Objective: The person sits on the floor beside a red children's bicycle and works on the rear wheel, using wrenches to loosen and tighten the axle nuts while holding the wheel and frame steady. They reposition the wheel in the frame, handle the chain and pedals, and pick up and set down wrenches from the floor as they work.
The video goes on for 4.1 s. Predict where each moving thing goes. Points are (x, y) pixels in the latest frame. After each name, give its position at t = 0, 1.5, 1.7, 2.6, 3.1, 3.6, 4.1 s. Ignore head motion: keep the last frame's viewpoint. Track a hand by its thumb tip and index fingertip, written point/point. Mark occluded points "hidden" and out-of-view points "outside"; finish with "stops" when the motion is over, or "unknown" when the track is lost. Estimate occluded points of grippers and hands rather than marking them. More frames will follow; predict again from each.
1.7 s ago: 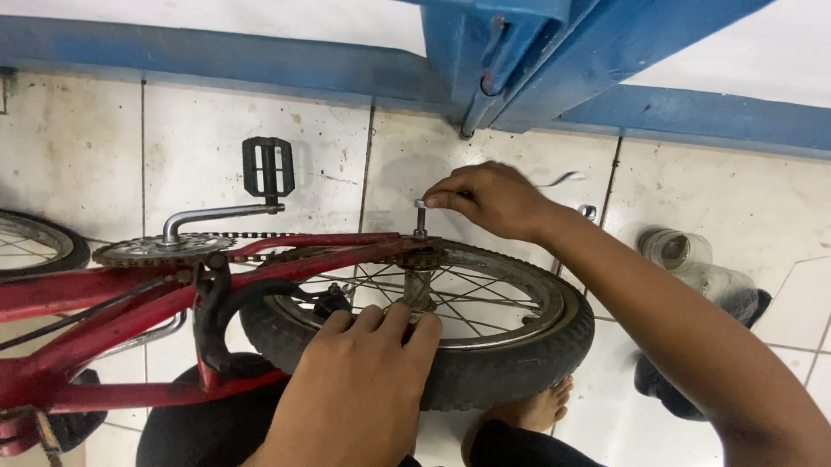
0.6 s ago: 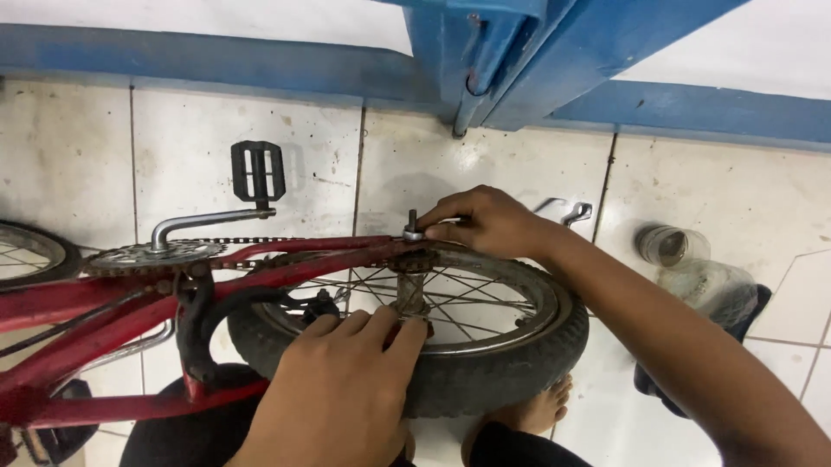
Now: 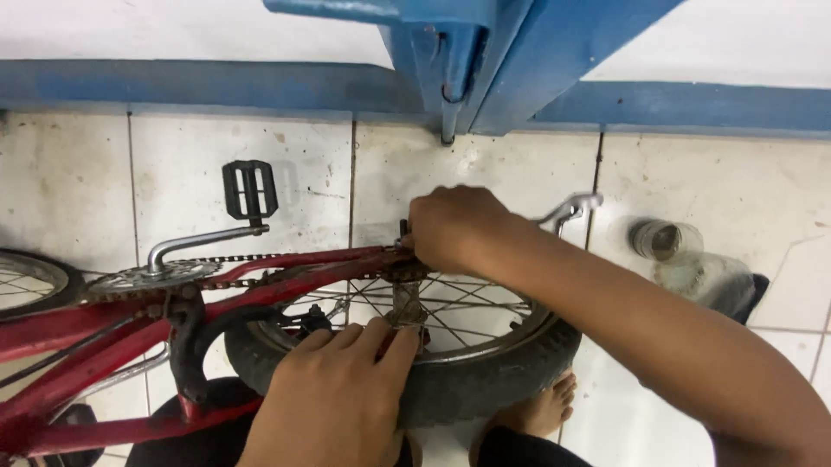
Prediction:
silver offset ring wrench: (504, 226) (513, 212) (470, 187) (466, 221) (506, 232) (469, 197) (465, 221)
left hand: (390, 402)/(402, 336) (388, 401)/(407, 337) (389, 393)/(410, 337) (486, 351)/(484, 327) (489, 356)/(484, 335) (481, 353)/(476, 337) (515, 362)/(472, 340)
right hand: (418, 240)/(437, 249) (415, 217)/(421, 224) (412, 208)/(403, 212) (424, 237)/(417, 240) (416, 241)/(434, 248) (423, 216)/(411, 218) (422, 242)/(416, 242)

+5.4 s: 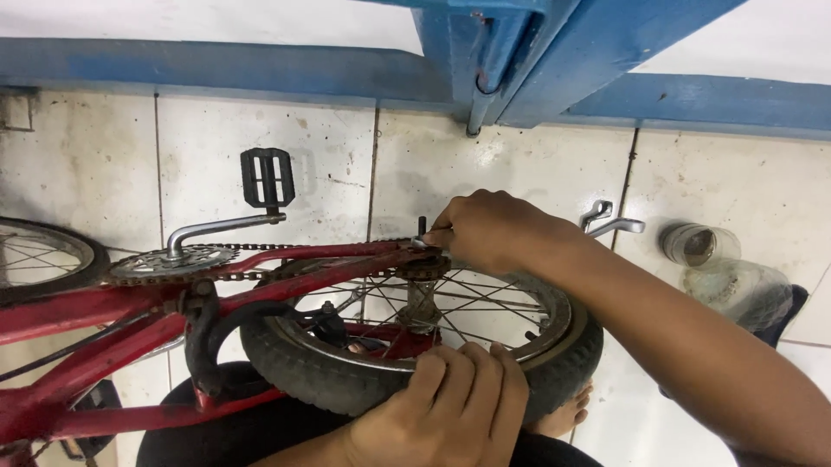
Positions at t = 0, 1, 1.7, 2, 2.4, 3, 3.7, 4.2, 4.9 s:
silver offset ring wrench: (530, 237) (511, 219) (543, 229) (506, 190) (490, 226) (532, 249) (497, 207) (492, 223) (529, 229)
red children's bicycle: (204, 320) (200, 322) (219, 324) (215, 327) (210, 325) (214, 319) (198, 340) (184, 348) (191, 341)
left hand: (499, 364)/(491, 348) (495, 359)/(490, 347) (505, 358)/(502, 341) (510, 363)/(506, 350) (498, 370)/(500, 346) (487, 371)/(493, 351) (481, 385)/(480, 362) (414, 383)/(421, 361) (419, 375)/(426, 367)
right hand: (434, 238)/(444, 248) (438, 241)/(439, 239) (471, 229)/(448, 228) (447, 212)/(435, 212) (444, 240)/(436, 241) (456, 251)/(446, 248) (436, 222)/(430, 218) (433, 240)/(429, 236) (458, 245)/(443, 226)

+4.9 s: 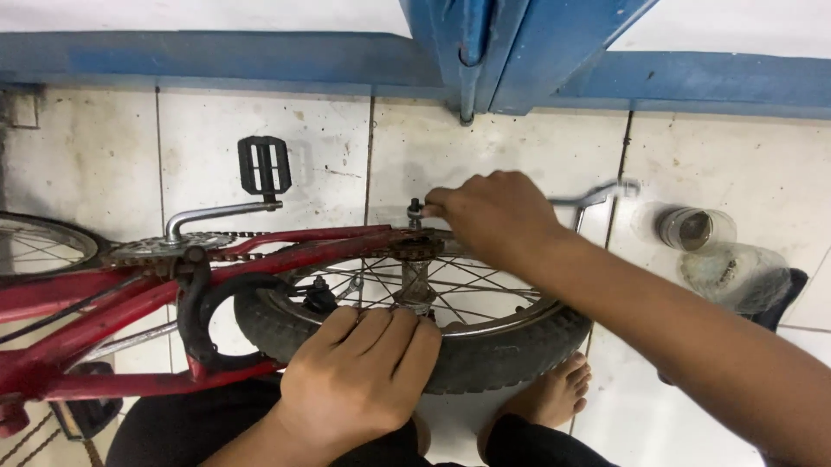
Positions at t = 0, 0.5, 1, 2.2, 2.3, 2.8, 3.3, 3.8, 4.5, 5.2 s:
silver offset ring wrench: (522, 202) (491, 210) (498, 203) (503, 212) (496, 204) (513, 197) (503, 184) (536, 177) (624, 405) (536, 382)
red children's bicycle: (195, 291) (187, 293) (193, 317) (222, 316) (218, 312) (215, 311) (191, 311) (191, 319) (191, 386) (191, 459)
left hand: (419, 329)/(425, 318) (415, 333)/(417, 322) (461, 404)/(436, 320) (436, 229)/(432, 222) (437, 227)/(431, 219) (437, 220)/(430, 208) (431, 219)/(423, 206) (454, 147)/(417, 157) (360, 314)/(325, 294) (377, 376)/(325, 341)
right hand: (454, 221)/(439, 205) (430, 209)/(429, 208) (434, 218)/(430, 215) (524, 221)/(529, 200) (539, 221)/(541, 202) (502, 223)/(494, 190) (445, 210)/(441, 193) (476, 179)/(482, 176) (556, 406)/(571, 392) (477, 381)/(487, 366)

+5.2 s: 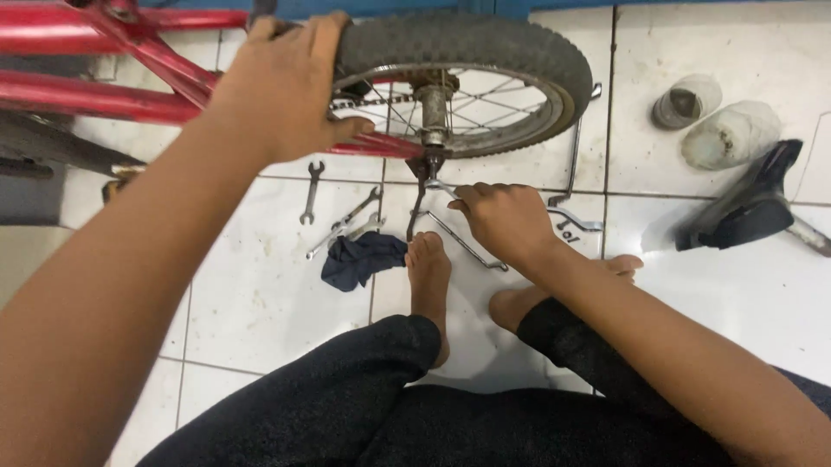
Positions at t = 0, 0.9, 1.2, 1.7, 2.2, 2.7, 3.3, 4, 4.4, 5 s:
silver offset ring wrench: (514, 205) (501, 179) (494, 203) (468, 218) (475, 217) (474, 214) (500, 178) (506, 180) (506, 177) (495, 183)
red children's bicycle: (201, 97) (188, 72) (177, 77) (199, 79) (209, 78) (202, 76) (183, 78) (169, 84) (178, 81) (182, 78)
left hand: (364, 122)/(330, 5) (352, 71)/(319, 23) (344, 66)/(309, 19) (353, 61)/(321, 24) (355, 68)/(324, 27) (352, 61)/(323, 20) (344, 68)/(315, 21) (345, 82)/(312, 28) stops
right hand: (457, 201)/(468, 192) (445, 177)/(458, 180) (433, 191)/(449, 194) (433, 187)/(440, 186) (438, 182)/(443, 186) (432, 188)/(444, 191) (426, 167)/(446, 170) (429, 168)/(456, 169) (428, 164)/(457, 165) (425, 172)/(456, 171)

